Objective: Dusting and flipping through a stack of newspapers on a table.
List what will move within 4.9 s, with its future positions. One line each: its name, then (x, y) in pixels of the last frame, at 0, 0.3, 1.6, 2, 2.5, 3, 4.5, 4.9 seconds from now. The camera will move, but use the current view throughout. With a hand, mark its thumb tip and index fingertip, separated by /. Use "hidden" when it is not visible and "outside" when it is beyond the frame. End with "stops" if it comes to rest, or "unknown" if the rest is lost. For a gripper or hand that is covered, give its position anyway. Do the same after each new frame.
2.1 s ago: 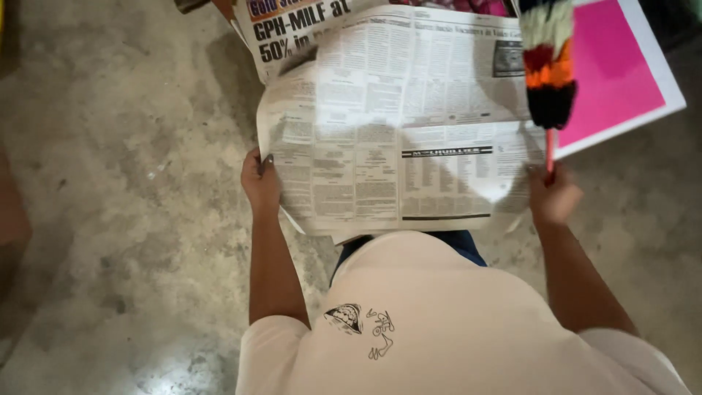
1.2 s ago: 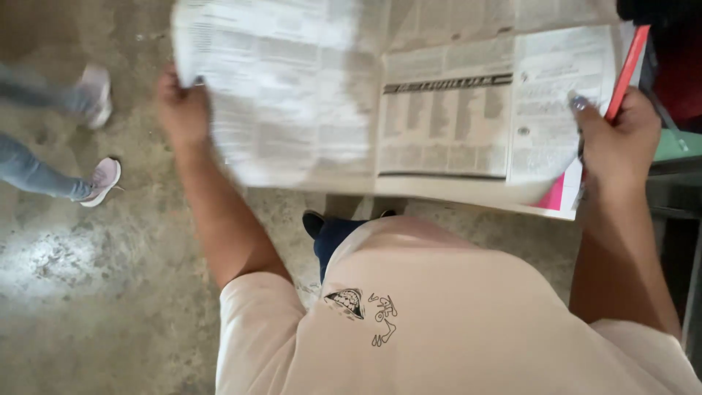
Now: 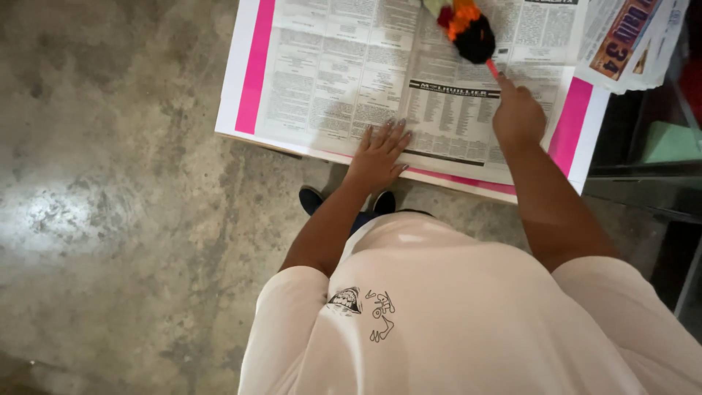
multicolored duster with red handle: (462, 15) (454, 16) (351, 128) (268, 75) (262, 33) (243, 24) (227, 16) (227, 16)
newspaper with Radyo Natin ad and 'secure' headline: (415, 68) (402, 75) (402, 75) (402, 75) (402, 75) (402, 75) (414, 75) (411, 99)
left hand: (408, 167)/(410, 135) (428, 147)/(416, 123) (306, 193)/(302, 186) (257, 158)/(253, 144) (250, 119)/(244, 102) (249, 105)/(241, 105) (388, 176)/(391, 149) (419, 102)/(406, 91)
right hand: (507, 101)/(500, 78) (480, 109)/(471, 91) (379, 154)/(374, 130) (380, 159)/(370, 131) (388, 167)/(378, 138) (468, 149)/(489, 125) (548, 118)/(563, 123) (407, 120)/(405, 106)

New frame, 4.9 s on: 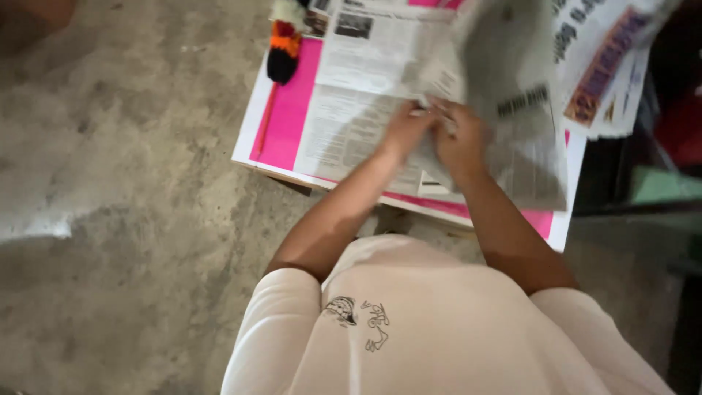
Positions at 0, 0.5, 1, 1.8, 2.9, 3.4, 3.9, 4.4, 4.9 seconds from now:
multicolored duster with red handle: (285, 44) (285, 44) (285, 44) (285, 44) (348, 133) (341, 139) (402, 70) (305, 35) (460, 77)
newspaper with Radyo Natin ad and 'secure' headline: (439, 99) (427, 93) (433, 107) (422, 118) (418, 111) (418, 111) (418, 111) (418, 111) (398, 109)
left hand: (441, 111)/(428, 105) (352, 130)/(352, 127) (304, 129)/(300, 131) (298, 130)/(299, 130) (298, 211)/(297, 199) (291, 217)/(290, 210) (334, 148)/(337, 136) (260, 141)/(265, 129) (374, 182)/(386, 156)
right hand: (434, 120)/(433, 107) (428, 142)/(427, 122) (435, 170)/(444, 144) (395, 179)/(406, 148) (397, 167)/(397, 140) (397, 167)/(397, 141) (397, 168)/(397, 142) (392, 174)/(395, 148) (428, 167)/(432, 159)

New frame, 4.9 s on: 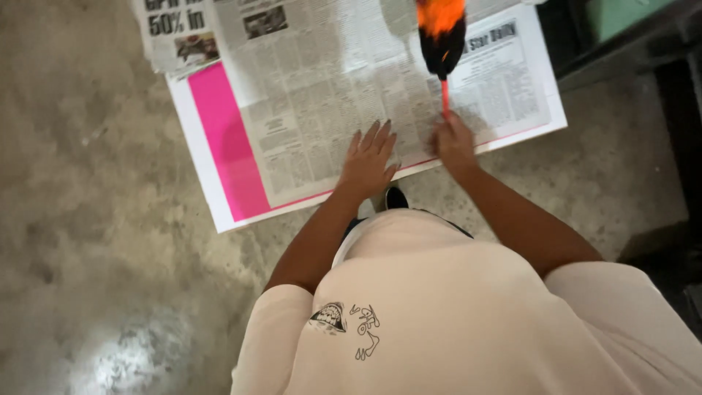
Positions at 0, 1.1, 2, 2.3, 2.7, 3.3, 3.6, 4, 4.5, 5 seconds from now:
multicolored duster with red handle: (441, 16) (488, 123) (422, 53) (500, 36) (559, 22) outside outside (326, 67) (310, 19) outside
newspaper with Radyo Natin ad and 'secure' headline: (378, 77) (375, 79) (375, 79) (375, 79) (366, 73) (351, 87) (310, 99) (305, 94) (297, 95) (306, 98)
left hand: (396, 167)/(394, 136) (374, 168)/(372, 139) (372, 176)/(371, 145) (378, 178)/(374, 143) (444, 181)/(450, 137) (407, 136)/(412, 131) (318, 157)/(318, 150) (300, 167)/(300, 170) (298, 184)/(300, 189) (306, 187)/(308, 196)
right hand: (443, 124)/(441, 113) (519, 193)/(512, 190) (464, 137)/(461, 112) (523, 126)/(521, 104) (518, 123)/(538, 113) (539, 74)/(522, 76) (468, 83)/(461, 84) (422, 78)/(404, 71) (394, 62)/(379, 45) (418, 70)/(411, 48)

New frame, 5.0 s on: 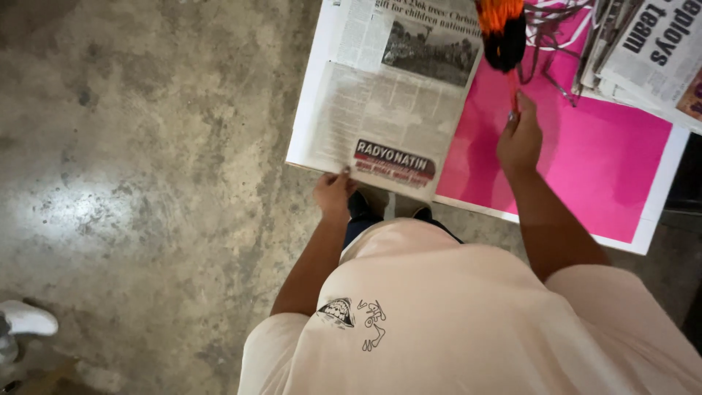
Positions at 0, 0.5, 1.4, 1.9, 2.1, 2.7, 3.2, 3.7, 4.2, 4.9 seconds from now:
multicolored duster with red handle: (501, 13) (478, 69) (355, 96) (337, 93) (330, 63) (356, 40) stops
newspaper with Radyo Natin ad and 'secure' headline: (395, 88) (437, 68) (437, 68) (437, 68) (449, 85) (480, 97) (494, 70) (427, 107) (498, 66) (590, 91)
brown ribbon strap: (546, 57) (546, 57) (546, 57) (546, 57) (546, 57) (546, 57) (523, 64) (507, 69) (512, 75) (466, 78)
left hand: (345, 169)/(341, 178) (453, 166)/(442, 164) (356, 183)/(347, 171) (328, 171)/(325, 173) (327, 152)/(321, 145) (349, 171)/(354, 134) (396, 101)/(397, 95) (367, 132)/(365, 127) (458, 126)/(473, 112) (479, 181)/(493, 171)
right hand: (514, 117)/(521, 94) (490, 180)/(500, 155) (470, 152)/(465, 127) (464, 172)/(465, 138) (458, 208)/(466, 173) (556, 156)/(552, 155) (590, 80)/(614, 52) (556, 108)/(550, 78) (590, 75)/(577, 80) (661, 126)/(662, 109)

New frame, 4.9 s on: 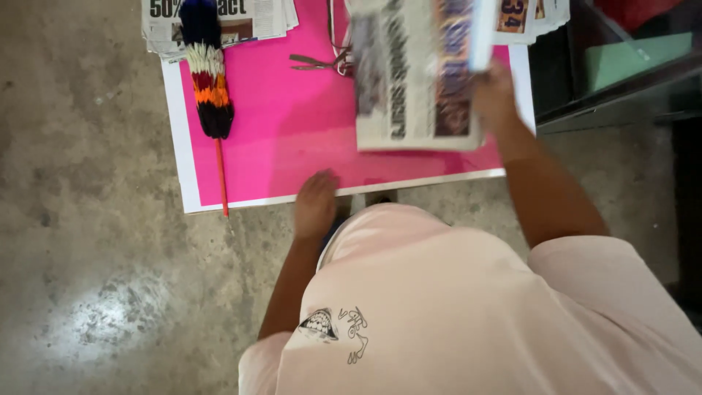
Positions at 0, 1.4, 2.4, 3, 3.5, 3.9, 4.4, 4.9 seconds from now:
multicolored duster with red handle: (212, 95) (203, 115) (248, 80) (334, 118) (336, 125) (357, 111) (391, 86) (280, 175)
newspaper with Radyo Natin ad and 'secure' headline: (420, 68) (462, 52) (462, 52) (462, 52) (462, 52) (462, 52) hidden hidden
newspaper with 'GPH-MILF at 50% in pact' headline: (228, 9) (228, 9) (228, 9) (198, 60) (163, 56) (155, 38) (260, 113) (271, 130)
left hand: (331, 195)/(337, 181) (216, 211)/(212, 209) (190, 172)/(188, 163) (129, 90)/(112, 91) (82, 78)/(82, 77) (56, 79)/(51, 77) (194, 166)/(192, 166) (222, 186)/(208, 182)
right hand: (477, 81)/(468, 67) (344, 145)/(345, 134) (194, 128)/(207, 129) (305, 177)/(311, 168) (305, 187)/(312, 178) (313, 184)/(319, 170) (363, 182)/(362, 169) (328, 213)/(309, 203)

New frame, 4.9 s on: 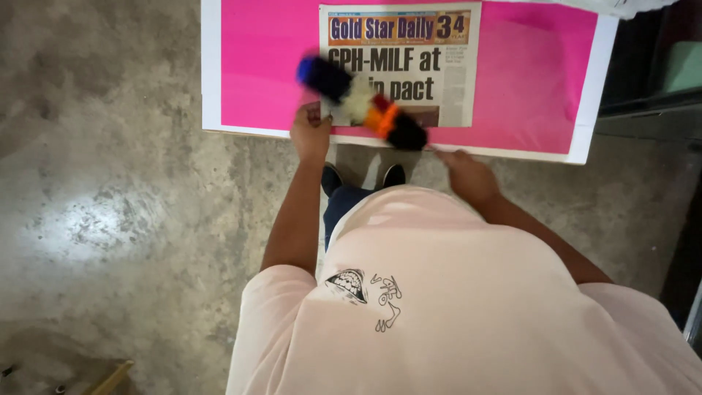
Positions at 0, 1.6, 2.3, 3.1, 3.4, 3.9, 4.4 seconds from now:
multicolored duster with red handle: (381, 118) (565, 116) (468, 67) (504, 53) (318, 25) outside outside
newspaper with 'GPH-MILF at 50% in pact' headline: (398, 66) hidden (393, 57) (409, 57) (409, 57) (403, 57) (395, 51)
right hand: (453, 166)/(432, 153) (515, 191)/(527, 177) (460, 158)/(464, 141) (478, 145)/(486, 127) (364, 136)/(355, 124) (401, 124)/(398, 92) (404, 107)/(403, 104)

